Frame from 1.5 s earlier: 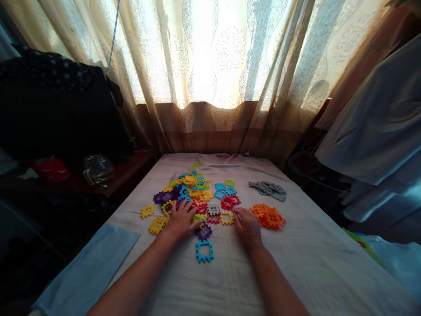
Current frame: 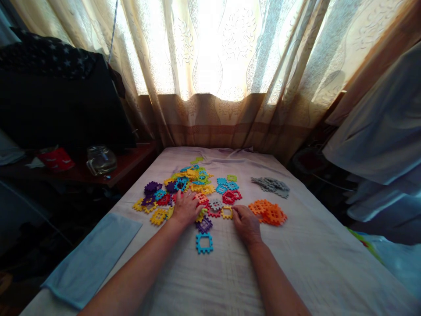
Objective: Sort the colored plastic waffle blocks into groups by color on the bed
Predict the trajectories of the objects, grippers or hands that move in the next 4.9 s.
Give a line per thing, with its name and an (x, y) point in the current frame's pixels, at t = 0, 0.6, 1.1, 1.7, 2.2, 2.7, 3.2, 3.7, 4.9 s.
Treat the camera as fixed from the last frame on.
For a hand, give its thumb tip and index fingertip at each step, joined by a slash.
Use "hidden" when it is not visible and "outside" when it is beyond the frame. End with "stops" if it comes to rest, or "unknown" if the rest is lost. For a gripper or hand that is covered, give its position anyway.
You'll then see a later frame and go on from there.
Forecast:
orange waffle block: hidden (203, 197) (217, 210) hidden hidden hidden hidden hidden hidden
left hand: (202, 206)/(200, 204) (203, 200)/(200, 194) (216, 219)/(215, 199) (170, 214)/(170, 201) (156, 216)/(159, 211) (174, 200)/(175, 191) (183, 200)/(186, 194) (176, 190)/(178, 184) (190, 187)/(192, 187)
right hand: (235, 211)/(230, 209) (235, 210)/(230, 208) (221, 208)/(220, 202) (280, 204)/(279, 200) (253, 203)/(249, 199) (223, 214)/(217, 211) (224, 212)/(219, 210) (226, 212)/(220, 209) (228, 209)/(222, 205)

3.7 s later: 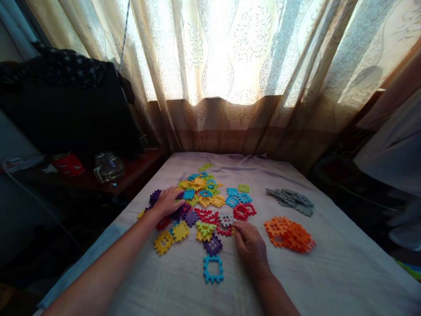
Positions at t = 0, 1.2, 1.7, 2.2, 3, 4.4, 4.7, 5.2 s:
orange frame block: hidden hidden (201, 199) (221, 232) hidden hidden hidden hidden
blue square frame block: (213, 269) (213, 269) (213, 269) (213, 269) (213, 269) (209, 240) hidden hidden
left hand: (182, 201)/(184, 193) (197, 198)/(200, 197) (197, 194)/(198, 197) (216, 227)/(218, 226) (167, 213)/(168, 206) (212, 236)/(216, 221) (217, 244)/(219, 225) (207, 234)/(208, 218)
right hand: (238, 231)/(231, 226) (240, 227)/(234, 222) (241, 226)/(234, 220) (226, 230)/(223, 230) (309, 222)/(307, 217) (246, 228)/(238, 222) (237, 220)/(236, 209) (222, 205)/(224, 196)

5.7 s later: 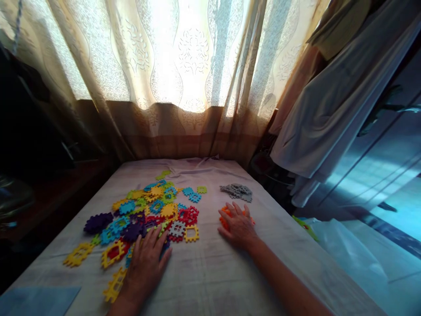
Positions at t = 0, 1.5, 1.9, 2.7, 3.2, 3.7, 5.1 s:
pile of orange waffle blocks: (232, 217) (217, 206) (205, 191) (201, 181) (200, 181) (200, 182) (205, 187)
gray window waffle block: (177, 229) (177, 229) (177, 229) (177, 229) (177, 229) (177, 229) (183, 256)
left hand: (166, 248)/(167, 232) (199, 200)/(200, 192) (190, 204)/(191, 197) (173, 177)/(169, 172) (168, 176)/(168, 175) (171, 176)/(169, 176) (146, 287)/(145, 247)
right hand: (219, 228)/(219, 211) (216, 219)/(213, 204) (202, 199)/(201, 189) (198, 187)/(199, 180) (198, 185)/(198, 181) (200, 185)/(199, 181) (193, 249)/(197, 223)

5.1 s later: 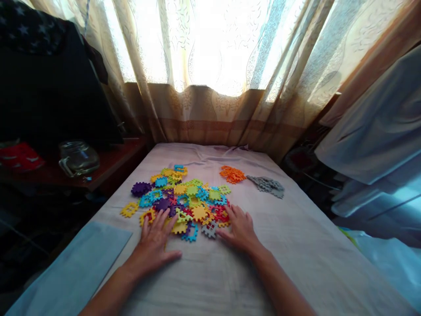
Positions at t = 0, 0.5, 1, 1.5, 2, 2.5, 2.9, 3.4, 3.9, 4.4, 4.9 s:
red frame block: (221, 216) (221, 216) (205, 222) (233, 207) (243, 208) (247, 210) stops
red frame block: hidden hidden hidden (219, 200) (219, 200) (218, 205) (218, 205) (217, 205) (246, 208) stops
gray window waffle block: (210, 230) (199, 241) stops
left hand: (177, 245)/(178, 215) (167, 221)/(166, 210) (160, 224)/(163, 215) stops
right hand: (217, 227)/(223, 206) (222, 212)/(219, 208) (210, 223)/(212, 219) (238, 206)/(236, 209) (249, 204)/(248, 203) (220, 215)/(221, 206) (223, 211)/(223, 208) (216, 213)/(218, 212) (246, 208)/(247, 205) (227, 204)/(219, 198) (214, 207)/(213, 206)

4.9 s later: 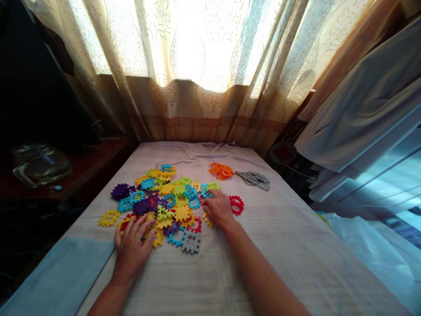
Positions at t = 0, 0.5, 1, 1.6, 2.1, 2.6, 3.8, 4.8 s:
red waffle block: (203, 201) (214, 199) (236, 205) (237, 205) hidden hidden hidden hidden
red square frame block: (195, 225) (195, 225) (195, 225) (194, 228) (227, 204) (237, 204) (237, 204) hidden
red waffle piece: hidden hidden hidden hidden hidden hidden (183, 216) (204, 196)
right hand: (205, 206)/(204, 205) (211, 201)/(210, 203) (235, 200)/(234, 200) (199, 232)/(197, 231) (228, 211)/(227, 212) (215, 205)/(212, 207) (193, 211)/(190, 207) (208, 195)/(205, 196)

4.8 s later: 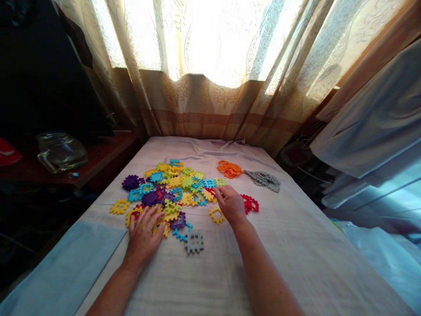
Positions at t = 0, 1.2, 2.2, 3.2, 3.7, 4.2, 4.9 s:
red waffle piece: (212, 192) (236, 202) hidden hidden hidden hidden hidden
red toothed block: hidden (179, 207) (242, 200) hidden hidden hidden hidden
left hand: (161, 222)/(164, 214) (168, 224)/(169, 228) (154, 218)/(153, 210) (153, 202)/(145, 195) (154, 214)/(154, 204) (148, 216)/(154, 204) (149, 213)/(151, 201)
right hand: (216, 191)/(213, 192) (180, 209)/(179, 207) (251, 200)/(249, 199) (230, 205)/(227, 202) (161, 211)/(157, 204) (176, 199)/(179, 202) (171, 192)/(172, 190)

